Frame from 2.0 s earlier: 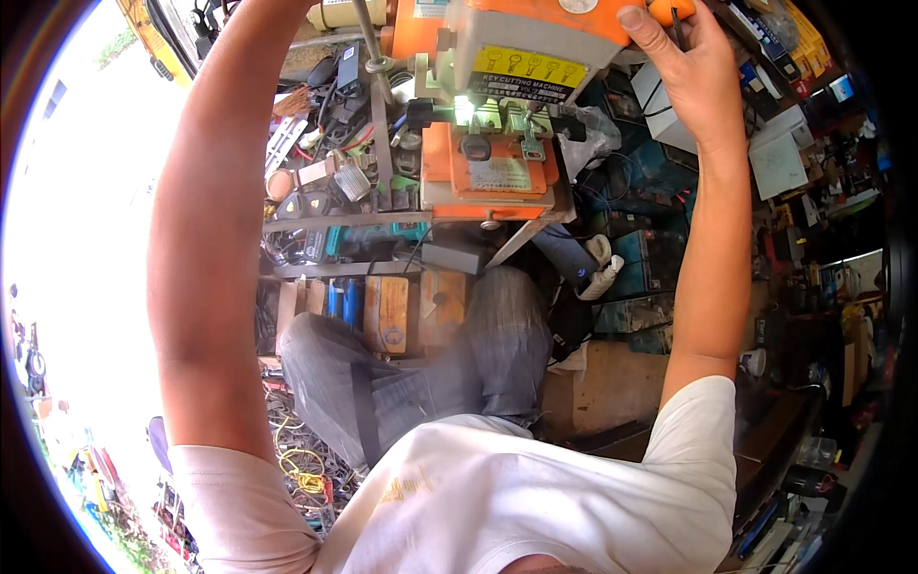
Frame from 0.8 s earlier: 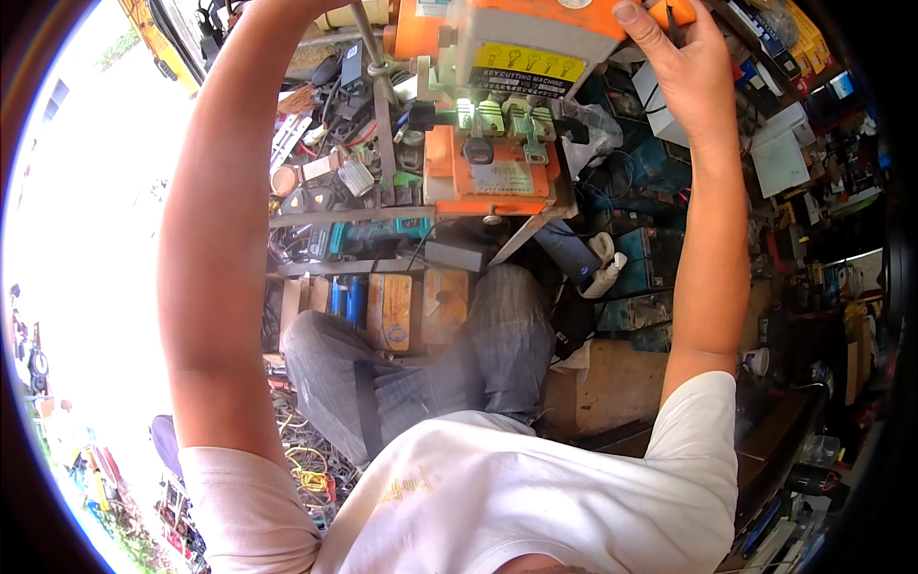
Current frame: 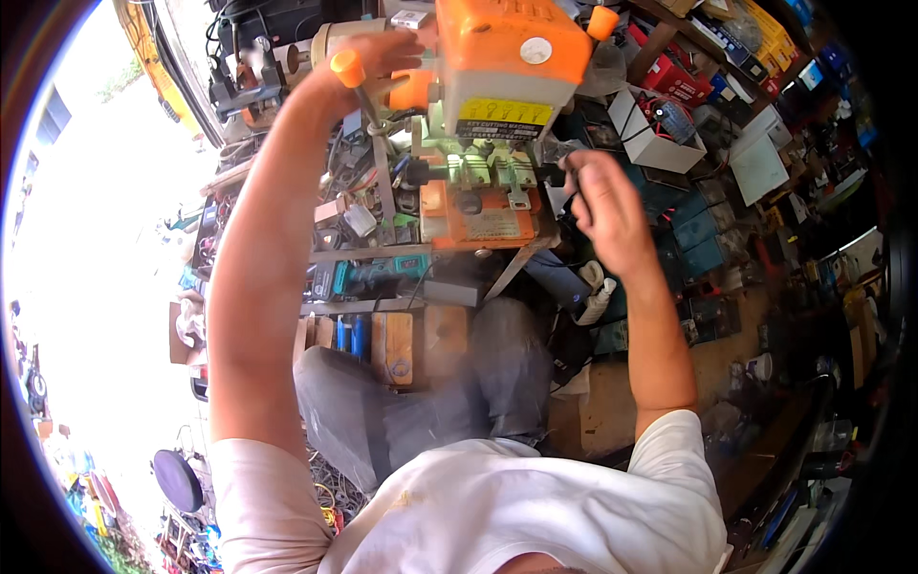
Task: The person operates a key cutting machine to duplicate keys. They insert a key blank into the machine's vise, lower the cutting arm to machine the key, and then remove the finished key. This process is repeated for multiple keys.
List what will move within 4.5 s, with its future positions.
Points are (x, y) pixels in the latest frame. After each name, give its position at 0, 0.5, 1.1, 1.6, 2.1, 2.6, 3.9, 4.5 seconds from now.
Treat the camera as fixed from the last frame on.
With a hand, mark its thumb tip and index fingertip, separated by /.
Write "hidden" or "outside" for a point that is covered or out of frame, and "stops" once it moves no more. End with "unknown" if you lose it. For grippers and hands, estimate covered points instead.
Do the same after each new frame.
black-headed key: (469, 198) (469, 198) (469, 198) (463, 203) (490, 194) (483, 185) (447, 207) (426, 173)
small flat metal file: (574, 179) (530, 193) hidden hidden hidden hidden hidden (469, 183)
left hand: (402, 36)/(416, 37) (354, 40)/(368, 37) (444, 164)/(436, 163) (448, 163)/(440, 165) (452, 160)/(440, 165) (453, 160)/(443, 162) (425, 206)/(454, 206) (415, 182)/(442, 197)
right hand: (585, 166)/(563, 167) (526, 199)/(526, 179) (504, 198)/(509, 197) (498, 194)/(506, 195) (498, 170)/(503, 162) (488, 180)/(501, 181) (469, 179)/(458, 159) (449, 186)/(450, 159)

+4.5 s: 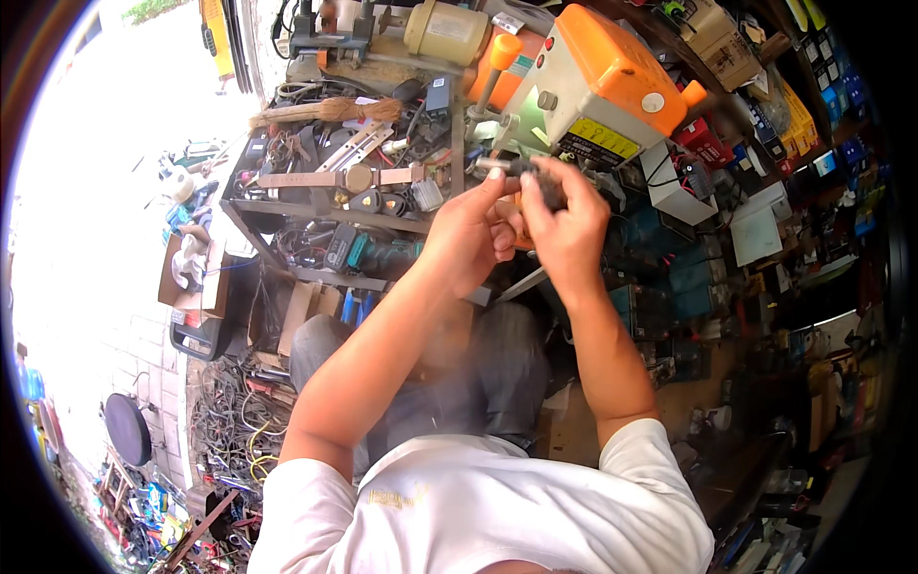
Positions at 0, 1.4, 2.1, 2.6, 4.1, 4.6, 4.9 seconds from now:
black-headed key: (508, 166) (547, 199) (566, 185) stops
small flat metal file: (546, 187) hidden hidden (680, 94) (701, 132) stops
long carriage lever with orange knob: (496, 69) (496, 69) (496, 69) (470, 61) (515, 70) (504, 67) (506, 67)
black vise clamp knob: hidden (504, 162) (508, 158) (532, 151) stops
left hand: (496, 172)/(516, 193) (499, 157)/(496, 156) (487, 175)/(485, 145) (507, 29)/(506, 36) (590, 36)/(561, 11) (576, 32)/(547, 3) (583, 30)/(554, 5)
right hand: (527, 185)/(536, 161) (538, 236)/(554, 166) (546, 221)/(570, 157) (649, 96)/(664, 78) (663, 105)/(678, 110) stops

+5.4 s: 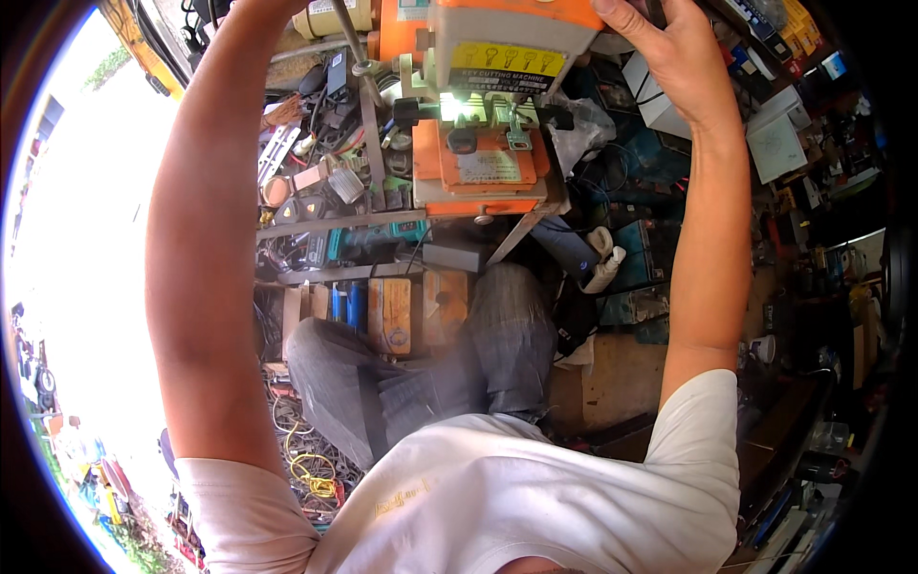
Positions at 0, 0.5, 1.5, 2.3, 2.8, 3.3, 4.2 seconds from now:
right hand: outside outside/(634, 5) outside/(638, 14) outside outside/(633, 7) outside/(633, 8) outside

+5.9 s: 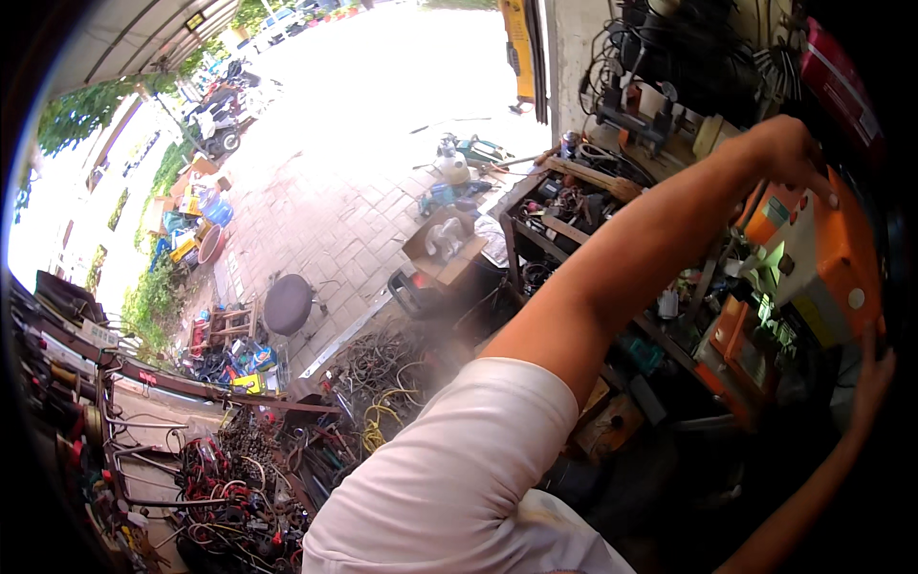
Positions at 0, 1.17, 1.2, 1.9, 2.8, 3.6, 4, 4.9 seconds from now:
black-headed key: (752, 329) (752, 329) (752, 329) (752, 329) (752, 329) (752, 329) (752, 329) (748, 356)
small flat metal file: hidden (880, 329) (880, 328) (883, 330) (881, 328) (791, 424) (773, 399) hidden
short cutter feed lever with orange knob: hidden (882, 319) (882, 319) (884, 321) (884, 317) (886, 287) stops
long carriage lever with orange knob: (746, 212) (743, 194) (743, 193) (745, 195) (749, 197) (744, 222) stops
black vise clamp knob: (737, 284) (737, 284) (737, 284) (737, 284) (737, 284) (737, 284) (737, 284) (733, 308)
left hand: (825, 207)/(809, 176) (821, 177)/(795, 153) (820, 177)/(794, 153) (821, 179)/(792, 150) (820, 175)/(792, 151) (764, 214)/(777, 217) (753, 181)/(762, 181) (744, 310)/(731, 305)
right hand: (869, 321)/(883, 301) (861, 297)/(872, 320) (861, 297)/(872, 320) (861, 297)/(872, 324) (861, 297)/(872, 319) (783, 433)/(788, 409) (768, 417)/(779, 392) (756, 369)/(758, 358)

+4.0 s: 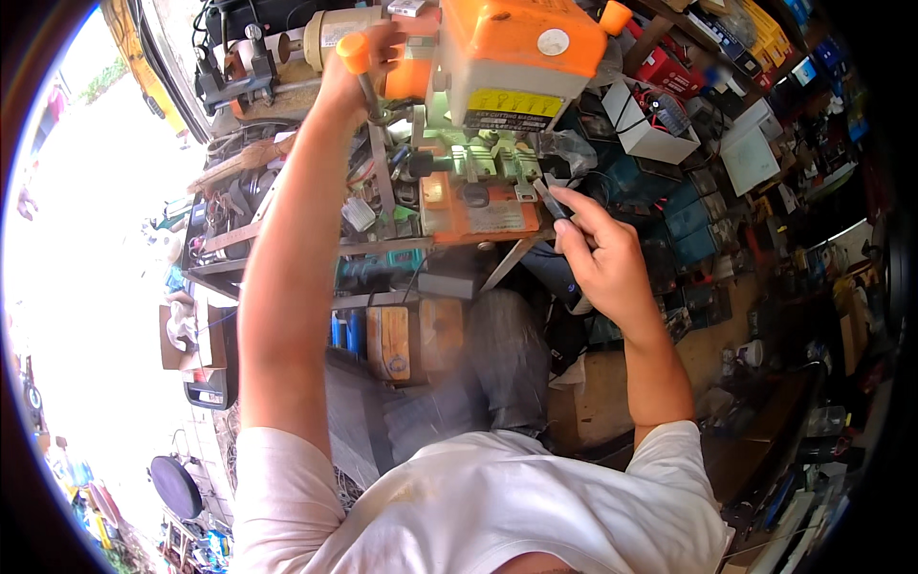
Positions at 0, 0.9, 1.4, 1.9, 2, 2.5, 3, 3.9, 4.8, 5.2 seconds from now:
black-headed key: (475, 191) (489, 190) (490, 185) (488, 188) (488, 188) (484, 184) (487, 172) (480, 184) (424, 172) (516, 196)
small flat metal file: (551, 204) hidden hidden hidden hidden hidden hidden (509, 163) (434, 146) (537, 205)
black vise clamp knob: (420, 164) (441, 161) (442, 160) (446, 159) (444, 159) (445, 161) (446, 160) (423, 157) hidden hidden
left hand: (389, 38)/(405, 31) (454, 153)/(439, 159) (455, 147)/(440, 156) (459, 148)/(443, 153) (458, 148)/(443, 153) (459, 148)/(444, 155) (458, 145)/(444, 150) (439, 148)/(433, 153) (424, 191)/(448, 196) (361, 90)/(336, 48)
right hand: (560, 223)/(553, 193) (505, 193)/(501, 182) (498, 174)/(501, 167) (504, 193)/(507, 176) (501, 189)/(506, 175) (495, 179)/(508, 183) (490, 172)/(499, 166) (505, 188)/(509, 157) (433, 156)/(421, 139) (530, 209)/(540, 199)

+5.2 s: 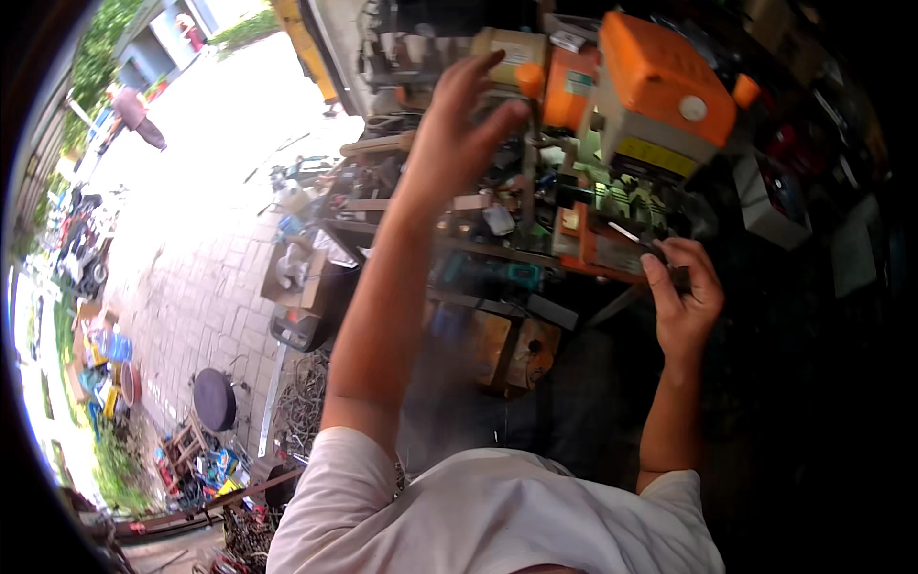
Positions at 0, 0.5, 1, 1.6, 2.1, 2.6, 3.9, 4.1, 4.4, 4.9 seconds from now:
black-headed key: (640, 243) (678, 318) (650, 329) (647, 334) (644, 347) (640, 270) (550, 289) (542, 288) (544, 289) hidden
small flat metal file: (656, 257) (717, 341) hidden hidden hidden (677, 299) (540, 262) (541, 262) (543, 262) (528, 263)
left hand: (526, 112)/(506, 67) (515, 13)/(512, 6) outside outside (609, 0)/outside (620, 197)/(604, 159) (519, 268)/(524, 277) (521, 272)/(526, 276) (523, 271)/(530, 276) (485, 246)/(503, 241)
right hand: (649, 258)/(660, 251) (686, 331)/(689, 325) (654, 337)/(657, 335) (656, 343)/(656, 335) (656, 354)/(657, 346) (638, 288)/(638, 281) (575, 304)/(566, 287) (576, 306)/(560, 291) (580, 308)/(562, 293) (615, 313)/(602, 302)

